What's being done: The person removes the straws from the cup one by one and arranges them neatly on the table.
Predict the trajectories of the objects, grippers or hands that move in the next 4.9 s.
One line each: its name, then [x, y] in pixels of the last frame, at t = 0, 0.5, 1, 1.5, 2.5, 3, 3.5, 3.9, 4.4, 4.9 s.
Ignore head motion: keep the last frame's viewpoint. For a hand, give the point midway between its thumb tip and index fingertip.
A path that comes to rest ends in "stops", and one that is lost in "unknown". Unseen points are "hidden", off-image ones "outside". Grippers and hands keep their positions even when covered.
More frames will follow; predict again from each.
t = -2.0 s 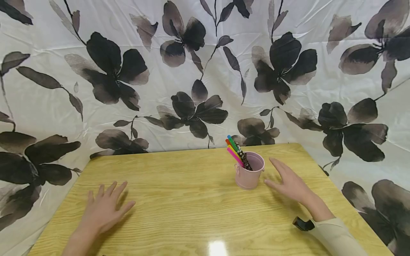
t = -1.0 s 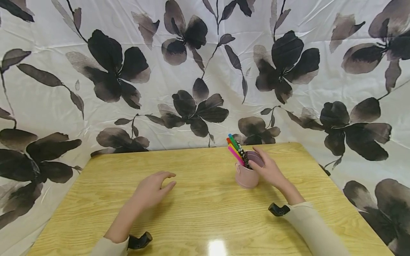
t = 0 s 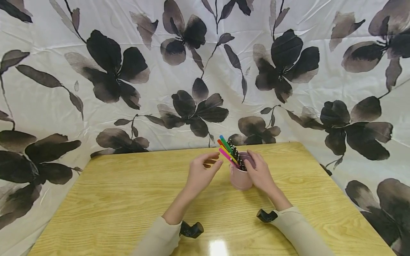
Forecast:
pink straw: [233, 163] [233, 162] [230, 160] [218, 145] [188, 150] [195, 164] [202, 173] [204, 176] stops
left hand: [215, 157] [221, 156] [216, 152] [202, 136] [177, 120] [185, 138] [194, 148] [197, 155] [199, 159] [199, 159]

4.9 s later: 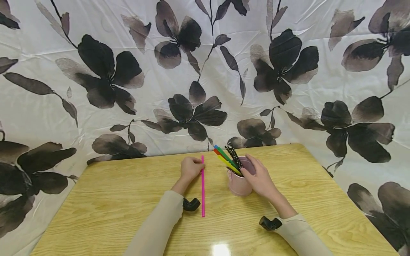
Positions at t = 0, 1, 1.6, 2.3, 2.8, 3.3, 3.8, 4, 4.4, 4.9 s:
pink straw: [203, 186] [203, 186] [201, 194] stops
red straw: [217, 152] [217, 152] [217, 152] [217, 152] [227, 164] [222, 161] [192, 140] [179, 137] [176, 151] [181, 166]
left hand: [198, 163] [198, 163] [193, 166] [215, 164] [224, 165] [215, 159] [178, 130] [164, 121] [164, 125] [174, 141]

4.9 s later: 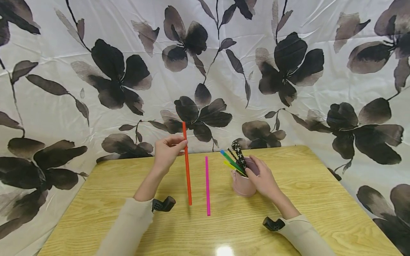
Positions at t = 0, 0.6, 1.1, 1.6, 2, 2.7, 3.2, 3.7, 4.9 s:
red straw: [187, 164] [191, 179] [194, 184] [195, 187] stops
left hand: [180, 140] [187, 156] [190, 162] [192, 165] [193, 165] [193, 166] [193, 165] [193, 166] [202, 164]

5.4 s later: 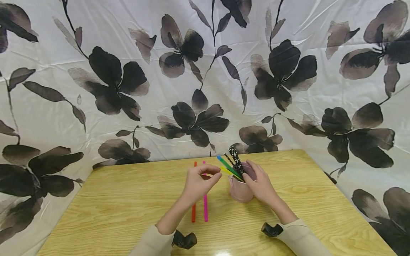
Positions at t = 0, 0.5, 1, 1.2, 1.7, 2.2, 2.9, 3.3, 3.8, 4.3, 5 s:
yellow straw: [233, 175] [235, 176] [235, 177] [231, 175] [201, 162] [179, 165] [176, 180] [177, 184] [178, 188] [180, 189] [182, 191]
left hand: [214, 172] [227, 175] [225, 173] [218, 170] [175, 150] [159, 137] [169, 146] [172, 152] [175, 158] [177, 162] [180, 165]

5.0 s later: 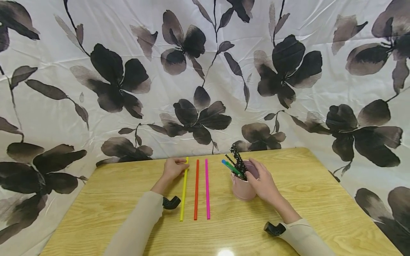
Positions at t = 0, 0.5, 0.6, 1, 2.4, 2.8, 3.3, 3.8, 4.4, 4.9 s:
left hand: [182, 163] [183, 163] [183, 163] [184, 164] [183, 165] [183, 165] [182, 164] [193, 160] [218, 164] [225, 169]

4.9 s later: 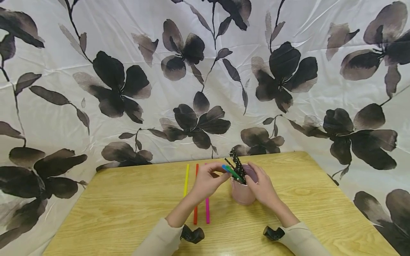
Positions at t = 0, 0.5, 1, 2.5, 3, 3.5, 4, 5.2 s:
blue straw: [226, 169] [228, 168] [216, 158] [162, 179] [164, 186] [167, 190] [168, 193] [173, 195]
left hand: [225, 171] [218, 167] [196, 149] [156, 151] [161, 159] [165, 163] [167, 167] [171, 171]

